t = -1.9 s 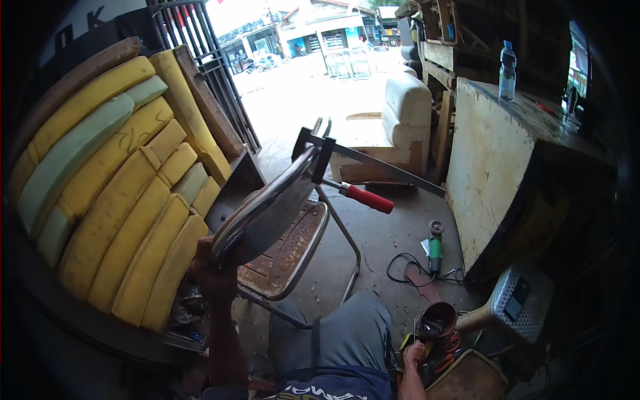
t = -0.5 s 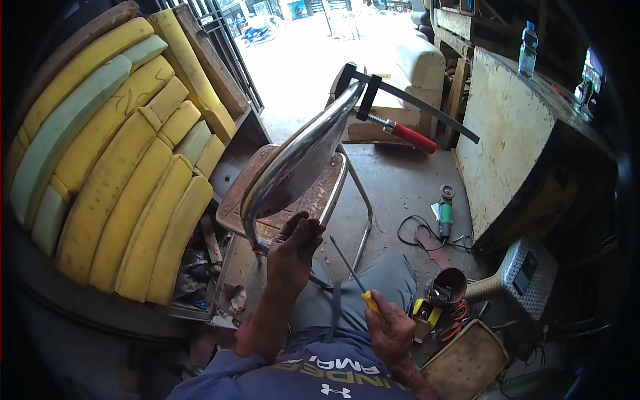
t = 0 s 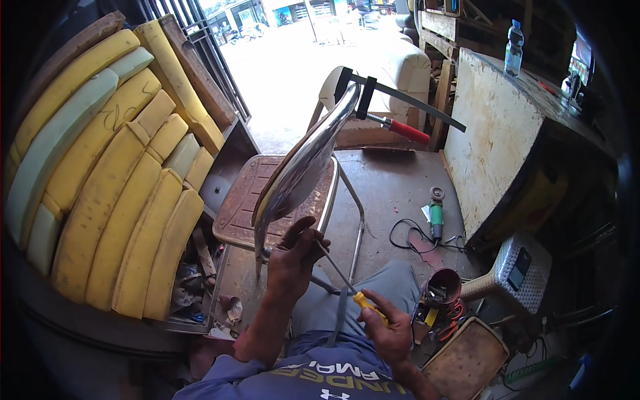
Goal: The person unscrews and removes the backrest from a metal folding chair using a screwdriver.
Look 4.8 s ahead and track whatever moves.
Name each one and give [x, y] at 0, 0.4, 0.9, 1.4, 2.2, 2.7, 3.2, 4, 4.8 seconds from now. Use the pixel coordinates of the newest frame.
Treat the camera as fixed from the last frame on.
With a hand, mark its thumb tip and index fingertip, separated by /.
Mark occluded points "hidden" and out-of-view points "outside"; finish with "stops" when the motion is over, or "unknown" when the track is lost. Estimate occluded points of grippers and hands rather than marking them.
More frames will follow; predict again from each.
metal folding chair with clamped backrest: [292, 190] [292, 190] [292, 190] [301, 184] [287, 189] [269, 184] [266, 179] [256, 179] [263, 178]
yellow-handled screwdriver: [358, 297] [367, 276] [382, 259] [384, 255] [385, 257] [384, 258] [387, 255] [390, 255] [393, 254]
left hand: [305, 233]/[311, 222] [300, 206]/[306, 189] [300, 199]/[303, 182] [291, 196]/[277, 190] [291, 202]/[285, 190] [296, 201]/[292, 183] [300, 201]/[293, 179] stops
right hand: [362, 317]/[365, 297] [371, 298]/[380, 270] [388, 284]/[396, 248] [393, 278]/[398, 243] [393, 273]/[391, 256] [386, 285]/[393, 265] [391, 274]/[402, 254] stops

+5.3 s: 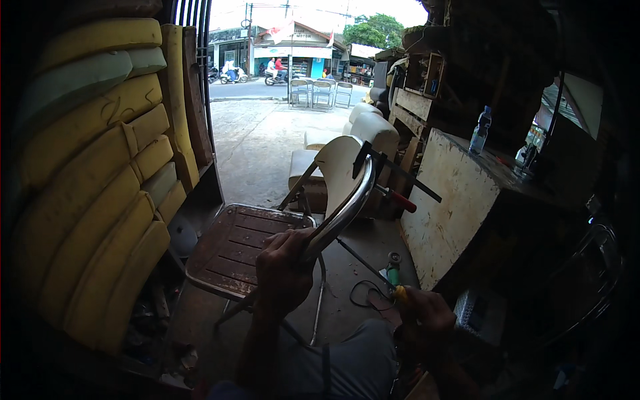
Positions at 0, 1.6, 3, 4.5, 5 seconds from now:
right hand: [397, 307]/[403, 297] [409, 292]/[397, 291] [401, 307]/[408, 294] stops

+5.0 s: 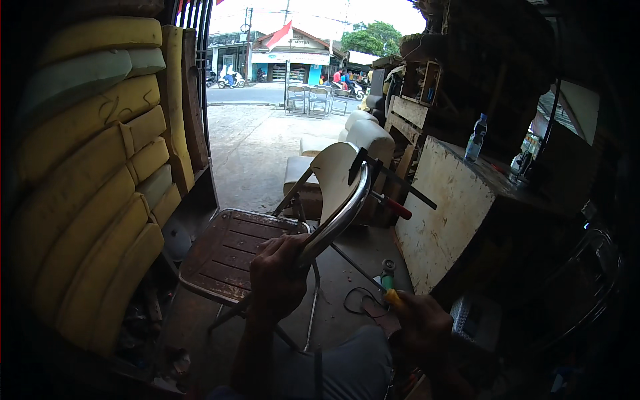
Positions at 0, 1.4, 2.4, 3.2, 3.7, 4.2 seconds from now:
right hand: [394, 311]/[400, 299] [396, 308]/[402, 287] [385, 318]/[388, 296] [382, 313]/[388, 295] [388, 307]/[396, 294] [389, 306]/[396, 290]

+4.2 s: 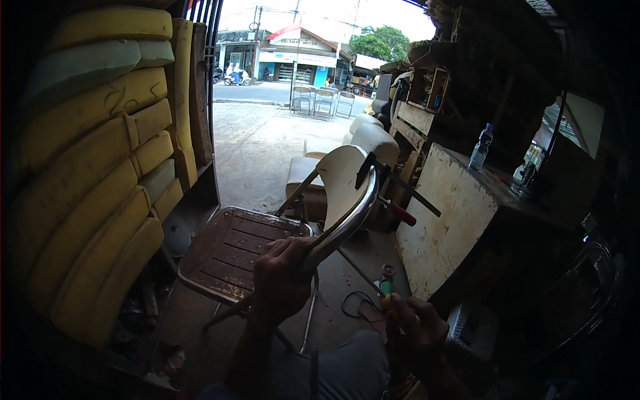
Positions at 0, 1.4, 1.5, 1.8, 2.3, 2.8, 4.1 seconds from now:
metal folding chair with clamped backrest: [290, 231] [258, 224] [256, 222] [229, 219] [205, 225] [211, 228] [209, 233]
yellow-handled screwdriver: [387, 300] [353, 331] [353, 331] [390, 340] [425, 368] [378, 376] [382, 366]
left hand: [311, 260]/[315, 242] [231, 226]/[230, 203] [225, 224]/[223, 201] [153, 215]/[151, 191] [97, 190]/[100, 178] [135, 125]/[140, 115] [130, 262]/[118, 246]
right hand: [390, 311]/[397, 296] [354, 341]/[355, 333] [356, 340]/[356, 333] [389, 343]/[390, 338] [417, 360]/[417, 364] [376, 373]/[376, 373] [377, 365]/[379, 364]

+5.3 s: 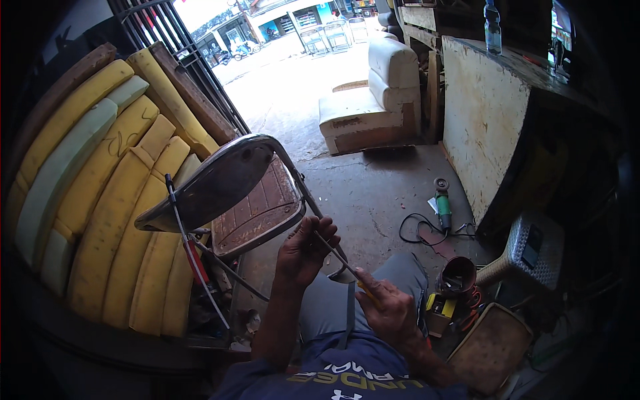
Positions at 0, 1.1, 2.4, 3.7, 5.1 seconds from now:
yellow-handled screwdriver: [360, 281] [315, 215] [319, 198] stops
left hand: [300, 223]/[313, 220] [258, 166]/[267, 159] [261, 151]/[267, 150] [265, 152]/[272, 150] [285, 167]/[293, 163]
right hand: [360, 296]/[361, 269] [323, 232]/[327, 209] [330, 215]/[330, 190] [328, 205]/[330, 204] [337, 217]/[334, 192]

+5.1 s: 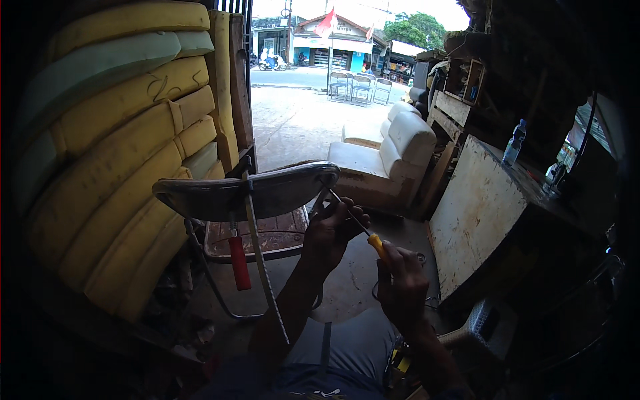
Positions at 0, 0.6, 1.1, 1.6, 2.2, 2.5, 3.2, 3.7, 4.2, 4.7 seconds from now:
yellow-handled screwdriver: [373, 239] [370, 238] [367, 233] [371, 232] [369, 229] [367, 230] [366, 232] [365, 233] [365, 229] [354, 234]
left hand: [339, 203]/[348, 202] [338, 198]/[345, 200] [332, 192]/[340, 195] [335, 194]/[343, 194] [332, 190]/[341, 192] [331, 189]/[339, 190] [332, 191]/[339, 191] [331, 191]/[336, 189] [333, 190]/[338, 189] [325, 190]/[332, 188]
right hand: [380, 261]/[392, 241] [389, 260]/[395, 246] [394, 262]/[396, 260] [395, 267]/[403, 259] [400, 261]/[400, 258] [397, 260]/[394, 262] [392, 265]/[399, 256] [392, 265]/[389, 259] [392, 260]/[394, 260] [374, 270]/[386, 252]

